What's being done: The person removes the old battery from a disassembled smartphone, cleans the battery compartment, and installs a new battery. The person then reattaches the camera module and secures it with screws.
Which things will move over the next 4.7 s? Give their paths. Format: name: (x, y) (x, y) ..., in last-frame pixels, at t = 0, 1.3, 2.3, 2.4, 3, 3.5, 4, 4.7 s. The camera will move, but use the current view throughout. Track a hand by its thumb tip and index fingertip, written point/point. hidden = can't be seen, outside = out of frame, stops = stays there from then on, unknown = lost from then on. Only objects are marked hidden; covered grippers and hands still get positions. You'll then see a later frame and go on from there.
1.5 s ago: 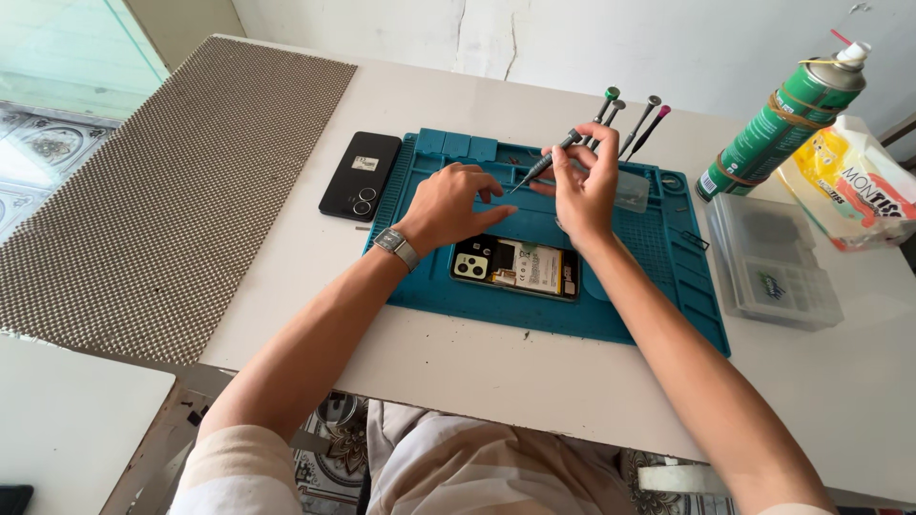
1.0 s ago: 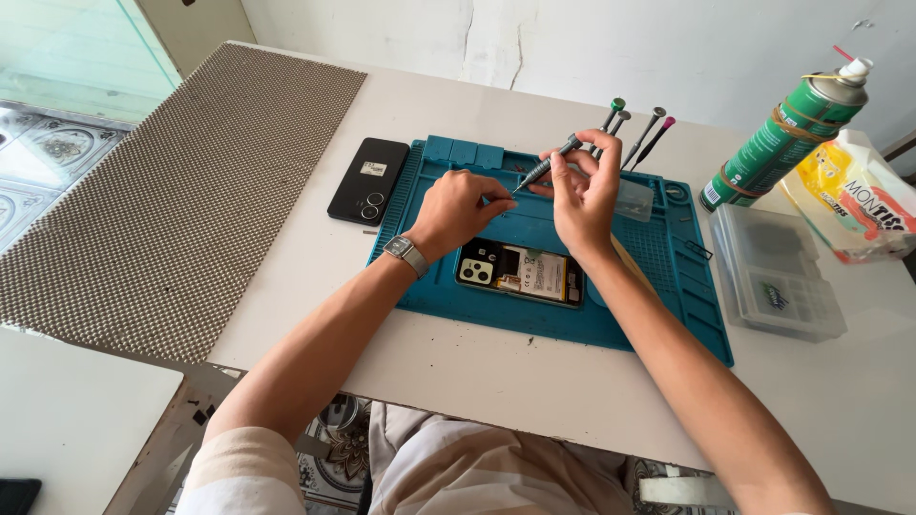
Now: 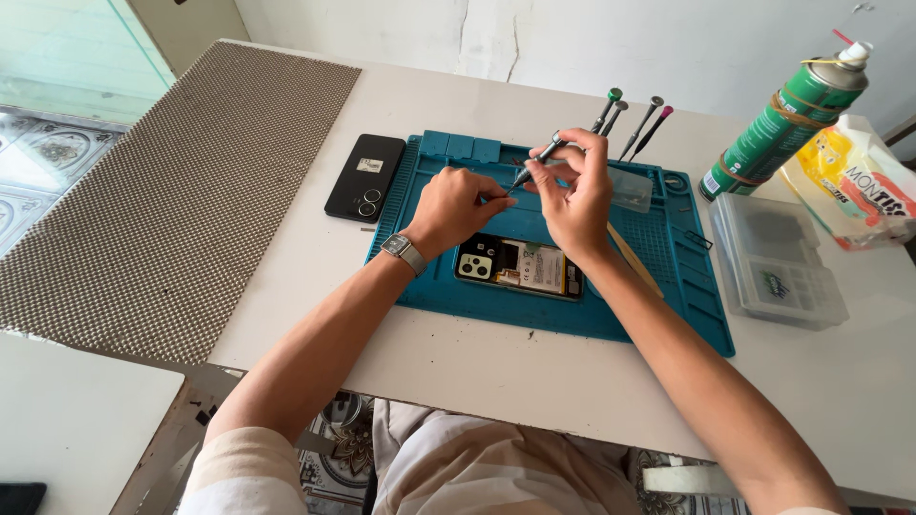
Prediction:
gray precision screwdriver: (540, 160) (603, 211) (600, 221) (598, 222) (594, 224) (592, 222) (597, 205) (604, 202)
left hand: (514, 205)/(501, 201) (559, 319)/(562, 272) (557, 319)/(559, 270) (557, 319)/(559, 270) (556, 321)/(558, 271) (556, 318)/(562, 270) (454, 203)/(461, 200) (503, 211)/(498, 210)
right hand: (533, 162)/(559, 140) (596, 212)/(617, 181) (600, 207)/(612, 203) (604, 205)/(616, 204) (592, 214)/(602, 199) (586, 219)/(601, 197) (587, 227)/(603, 179) (591, 221)/(617, 174)

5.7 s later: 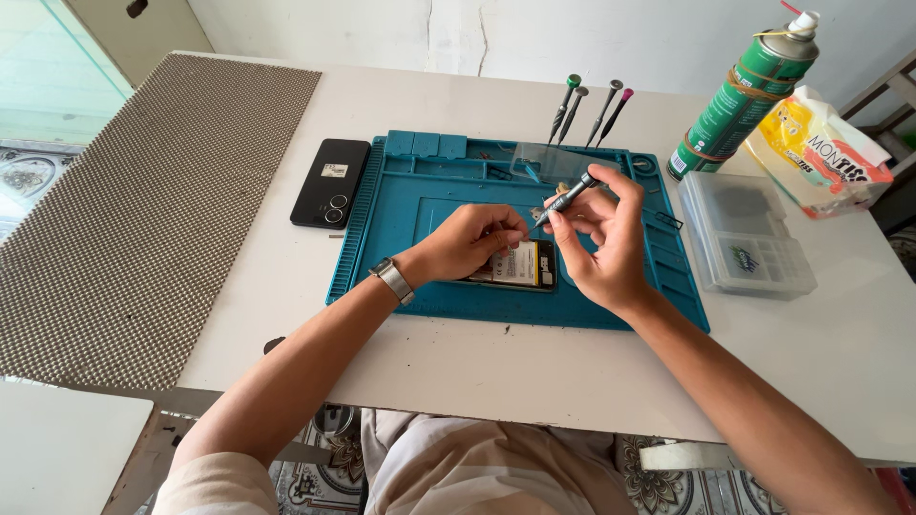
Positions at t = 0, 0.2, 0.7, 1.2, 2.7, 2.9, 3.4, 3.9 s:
gray precision screwdriver: (564, 200) (564, 199) (548, 225) (548, 222) (557, 207) (557, 207) (553, 213) (552, 215)
left hand: (520, 237)/(521, 240) (519, 233)/(522, 239) (515, 237)/(513, 233) (517, 277)/(526, 258) (523, 274)/(524, 253) (522, 275)/(519, 258) stops
right hand: (554, 216)/(588, 171) (557, 215)/(589, 170) (543, 245)/(550, 196) (545, 233)/(560, 186) (555, 216)/(572, 172) (553, 219)/(567, 174) (552, 214)/(563, 183) (552, 212)/(560, 194)

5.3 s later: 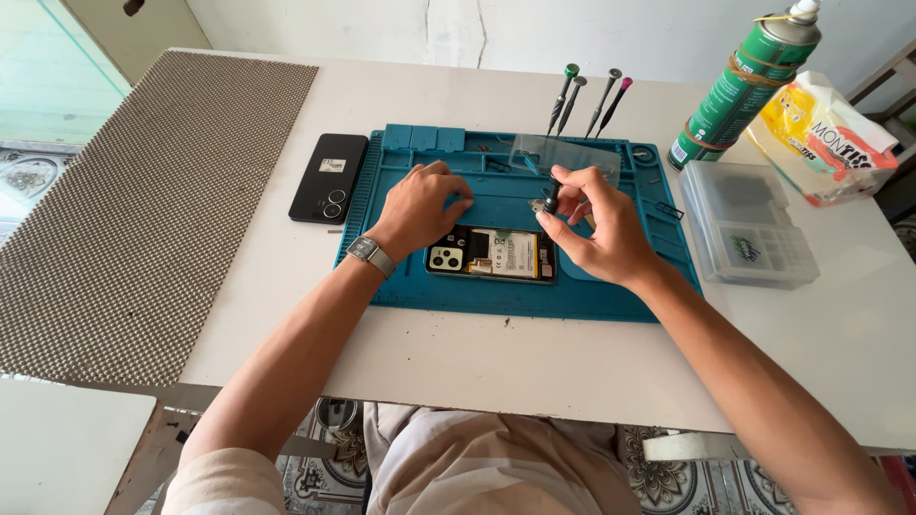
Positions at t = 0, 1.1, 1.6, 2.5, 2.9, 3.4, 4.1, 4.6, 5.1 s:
gray precision screwdriver: (551, 200) (567, 187) (577, 184) (569, 191) (570, 190) (573, 188) (568, 191) (558, 212) (554, 213)
left hand: (466, 203)/(466, 198) (507, 197)/(508, 215) (520, 214)/(521, 230) (521, 215)/(521, 233) (519, 215)/(522, 228) (521, 218)/(524, 227) (522, 217)/(523, 229) (496, 195)/(495, 200) (502, 200)/(500, 217)
right hand: (543, 218)/(553, 178) (567, 191)/(591, 165) (581, 187)/(621, 162) (573, 195)/(610, 171) (572, 196)/(610, 175) (574, 193)/(612, 171) (570, 197)/(608, 175) (555, 214)/(576, 184) (545, 229)/(560, 197)

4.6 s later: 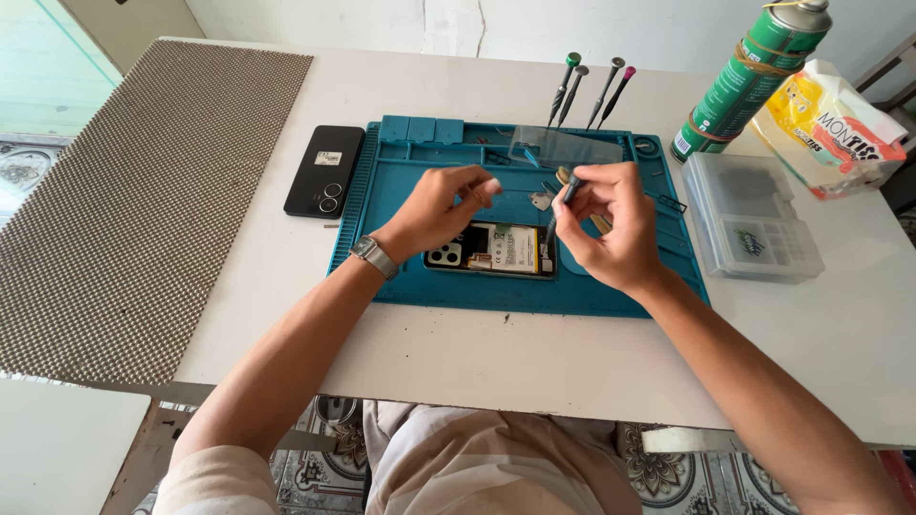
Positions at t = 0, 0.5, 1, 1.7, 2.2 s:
gray precision screwdriver: (561, 205) (557, 206) (553, 212) (551, 231) (549, 234)
left hand: (496, 186)/(496, 192) (503, 192)/(500, 209) stops
right hand: (558, 207)/(580, 175) (547, 222)/(562, 189) (546, 227)/(559, 195) (556, 214)/(568, 212) (552, 222)/(565, 217)

